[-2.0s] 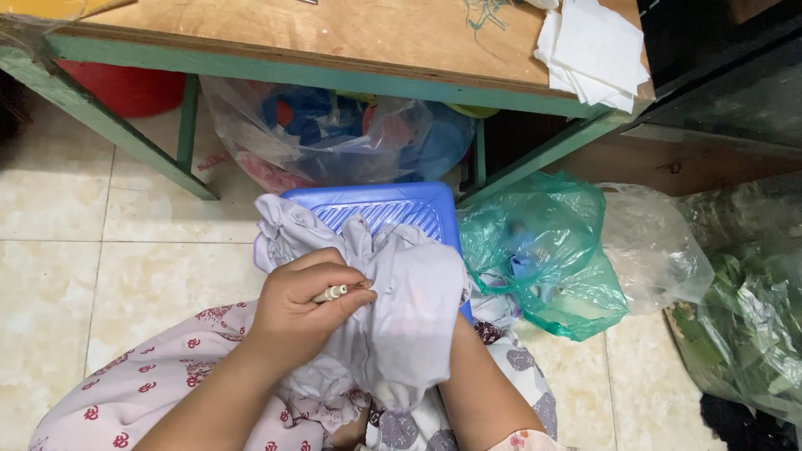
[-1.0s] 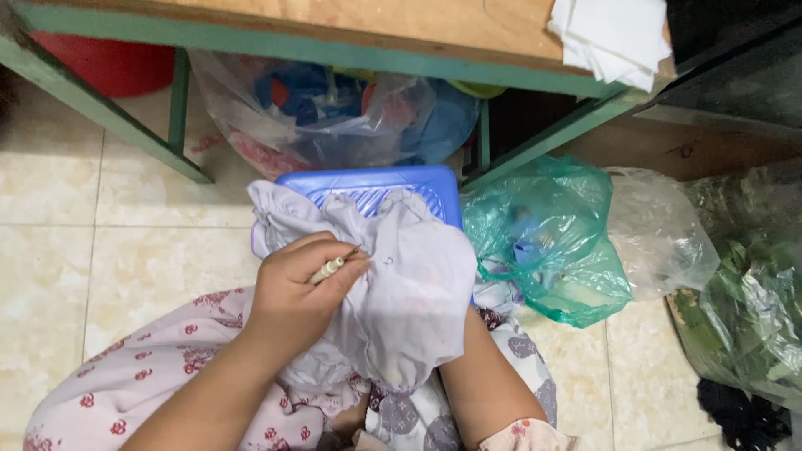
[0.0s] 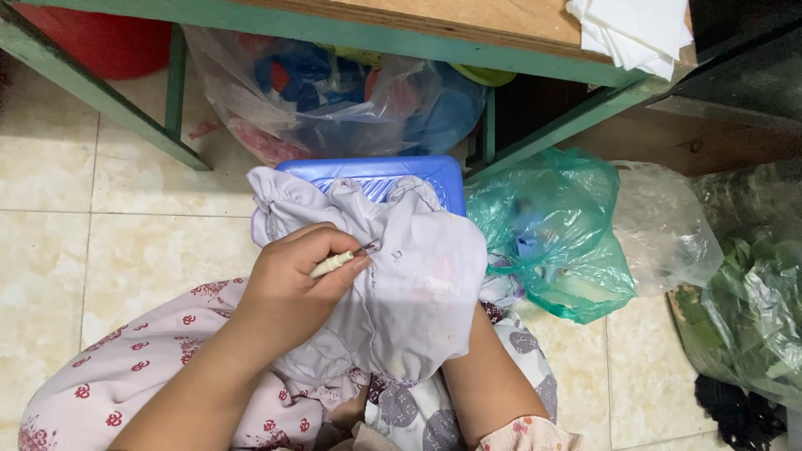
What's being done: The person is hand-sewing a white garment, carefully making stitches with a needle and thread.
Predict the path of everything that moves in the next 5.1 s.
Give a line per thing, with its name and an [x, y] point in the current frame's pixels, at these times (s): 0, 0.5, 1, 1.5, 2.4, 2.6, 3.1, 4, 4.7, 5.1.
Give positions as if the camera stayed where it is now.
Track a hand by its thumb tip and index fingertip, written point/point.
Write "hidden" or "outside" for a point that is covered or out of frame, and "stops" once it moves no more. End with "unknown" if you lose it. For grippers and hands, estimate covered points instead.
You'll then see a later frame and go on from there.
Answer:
lavender and white garment: [376, 269] [375, 270] [380, 270] [384, 276] [370, 264] [367, 264] [366, 257] stops
cream-handled seam ripper: [337, 261] [331, 256] [339, 257] [349, 277] [319, 247] [323, 254] [350, 280] [364, 270] [366, 267] [372, 273]
left hand: [361, 256]/[365, 261] [356, 252]/[358, 266] [368, 259]/[366, 244] [378, 285]/[379, 291] [351, 241]/[350, 245] [357, 253]/[355, 256] [368, 280]/[354, 262] [349, 290]/[362, 265] [355, 288]/[367, 264] [354, 295]/[368, 272]
right hand: [450, 263]/[416, 240] [456, 254]/[418, 232] [460, 246]/[419, 225] [471, 223]/[420, 203] [378, 277]/[388, 216] [379, 267]/[389, 215] [399, 268]/[405, 217] stops

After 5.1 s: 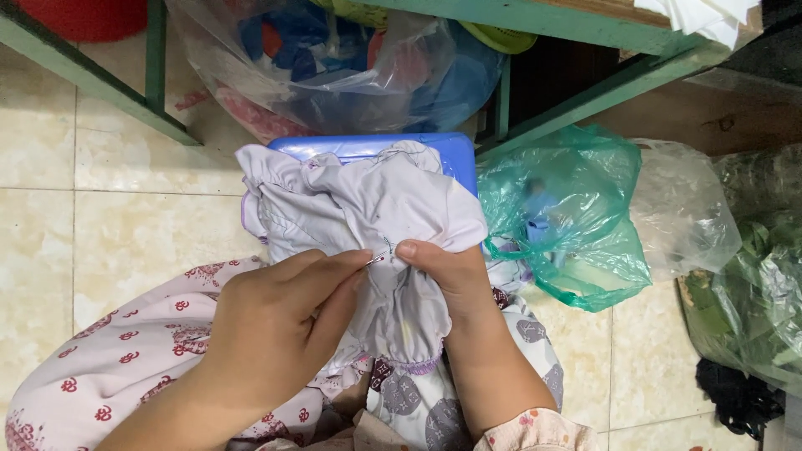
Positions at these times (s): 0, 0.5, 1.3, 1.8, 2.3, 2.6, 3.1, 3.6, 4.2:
lavender and white garment: [366, 236] [364, 237] [363, 211] [366, 211] [358, 242] [358, 248] [377, 235] [375, 256] [364, 274]
cream-handled seam ripper: [371, 262] [370, 263] [351, 289] [309, 253] [252, 182] [292, 153] [391, 298] [337, 288] [334, 248]
left hand: [350, 285]/[366, 260] [349, 282]/[368, 261] [370, 296]/[387, 276] [349, 269]/[357, 276] [288, 197]/[293, 176] [319, 157]/[318, 149] [393, 311]/[404, 299] [331, 302]/[345, 285] [360, 262]/[376, 252]
right hand: [405, 255]/[410, 197] [403, 257]/[410, 197] [432, 225]/[426, 184] [446, 218]/[436, 191] [444, 233]/[436, 212] [455, 226]/[450, 214] [433, 221]/[434, 213] [448, 255]/[453, 247] [375, 255]/[378, 265]

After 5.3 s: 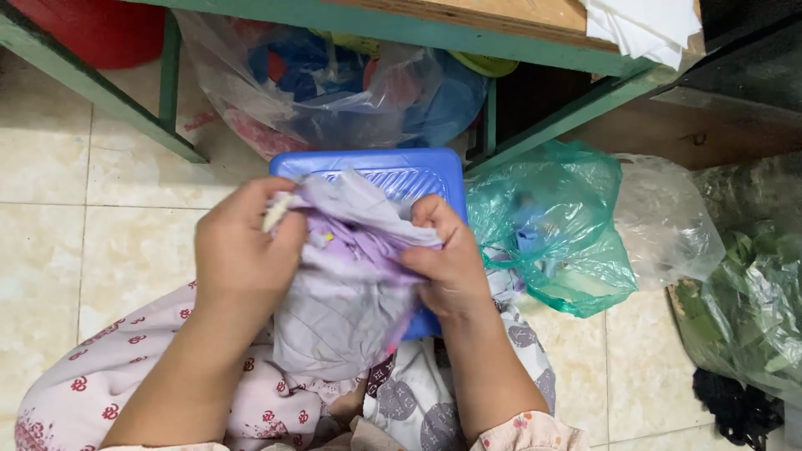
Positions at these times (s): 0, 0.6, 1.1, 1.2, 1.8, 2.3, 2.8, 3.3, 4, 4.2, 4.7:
lavender and white garment: [353, 266] [361, 262] [353, 261] [356, 255] [357, 228] [356, 236] [360, 240] stops
cream-handled seam ripper: [277, 212] [293, 225] [279, 224] [264, 248] [346, 271] [340, 252] [356, 267] [355, 268] [357, 274] [354, 275] [322, 272]
left hand: [298, 221]/[303, 195] [331, 238]/[335, 209] [306, 225]/[281, 188] [311, 244]/[285, 203] [353, 278]/[356, 240] [349, 261]/[348, 236] [348, 281]/[358, 256] [349, 286]/[359, 264] [346, 292]/[360, 274] [353, 285]/[364, 285] [347, 283]/[353, 251]
right hand: [401, 259]/[418, 228] [430, 222]/[414, 219] [395, 250]/[388, 219] [399, 248]/[392, 219] [406, 238]/[384, 215] [381, 269]/[375, 244] [403, 258]/[389, 211] [400, 264]/[388, 210] [397, 272]/[392, 212] [394, 273]/[391, 212] [393, 271]/[383, 224]

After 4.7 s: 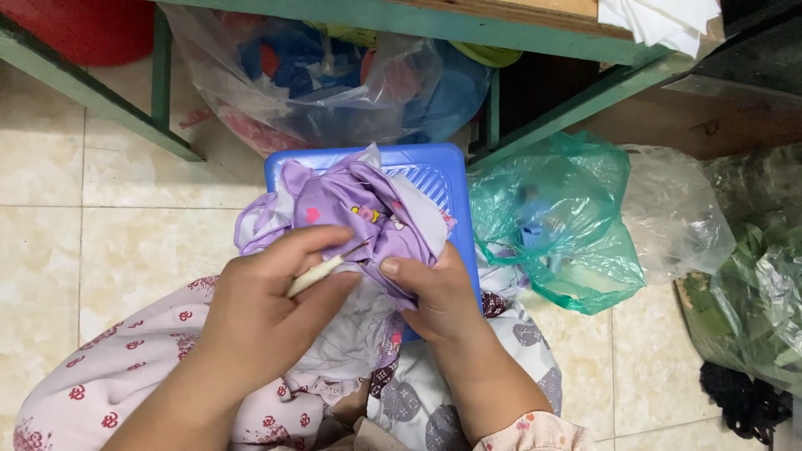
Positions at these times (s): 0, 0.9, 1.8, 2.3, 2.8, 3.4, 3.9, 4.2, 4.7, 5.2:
cream-handled seam ripper: [318, 272] [339, 288] [356, 277] [359, 276] [344, 277] [343, 276] [356, 280] [345, 264] [356, 276] [360, 273]
left hand: [344, 282]/[350, 249] [355, 298]/[350, 267] [357, 290]/[364, 270] [363, 285]/[368, 271] [350, 288]/[356, 276] [351, 272]/[355, 257] [364, 268]/[360, 255] [357, 262]/[354, 256] [361, 291]/[357, 278] [365, 286]/[360, 272]
right hand: [392, 269]/[382, 220] [397, 267]/[395, 199] [400, 269]/[409, 203] [401, 269]/[409, 200] [404, 266]/[413, 197] [375, 281]/[377, 243] [370, 285]/[381, 244] [392, 274]/[392, 232] [410, 260]/[394, 201] [408, 262]/[390, 218]

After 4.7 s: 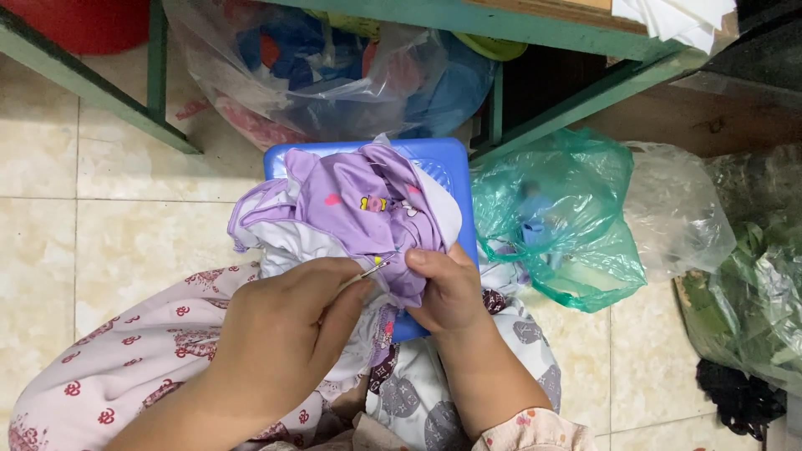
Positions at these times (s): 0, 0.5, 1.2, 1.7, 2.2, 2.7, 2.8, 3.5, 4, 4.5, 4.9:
lavender and white garment: [356, 238] [354, 238] [360, 239] [365, 245] [362, 238] [361, 269] [355, 292] [371, 259] [375, 249] stops
cream-handled seam ripper: [358, 277] [362, 274] [370, 279] [330, 259] [353, 281] [324, 260] [307, 235] [319, 246] [390, 268] stops
left hand: [363, 293]/[359, 279] [368, 287]/[363, 273] [371, 293]/[368, 279] [351, 265]/[351, 256] [386, 318]/[369, 236] [335, 287]/[371, 253] [333, 252]/[348, 246] [336, 241]/[330, 217] [365, 295]/[390, 261] [363, 298]/[388, 260] [360, 301]/[387, 262]
right hand: [413, 260]/[396, 199] [410, 262]/[392, 217] [416, 261]/[398, 204] [390, 273]/[379, 240] [434, 276]/[368, 234] [402, 302]/[399, 199] [394, 293]/[378, 266] [406, 244]/[398, 227] [424, 255]/[421, 249] stops

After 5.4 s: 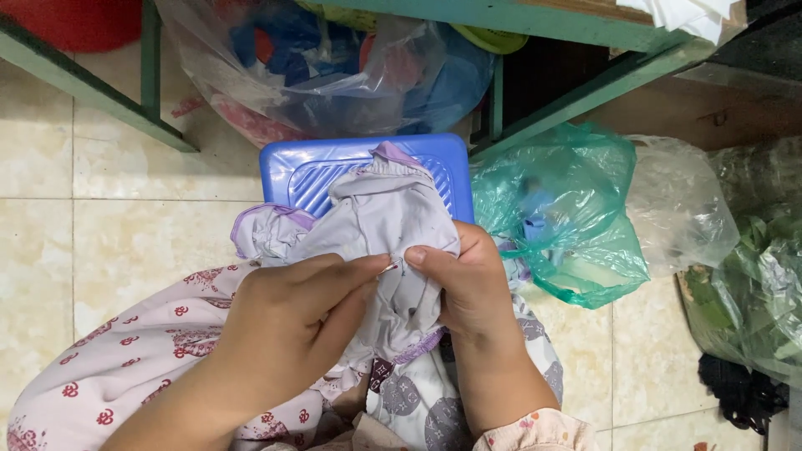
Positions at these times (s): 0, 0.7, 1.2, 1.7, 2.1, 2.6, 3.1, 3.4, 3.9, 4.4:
cream-handled seam ripper: [386, 268] [373, 265] [385, 264] [379, 261] [353, 270] [350, 265] [375, 274] [378, 273] [363, 268] [349, 263]
left hand: [360, 295]/[385, 266] [349, 294]/[372, 263] [358, 291]/[382, 264] [353, 292]/[376, 261] [372, 278]/[374, 272] [370, 274]/[370, 273] [361, 292]/[370, 270] [361, 293]/[373, 270] [371, 287]/[381, 267] [363, 268]/[364, 261]
right hand: [421, 256]/[415, 248] [423, 249]/[413, 238] [422, 250]/[414, 241] [419, 251]/[410, 240] [412, 254]/[406, 242] [406, 271]/[397, 245] [417, 263]/[409, 244] [415, 264]/[407, 247] [419, 259]/[405, 236] [404, 260]/[393, 243]

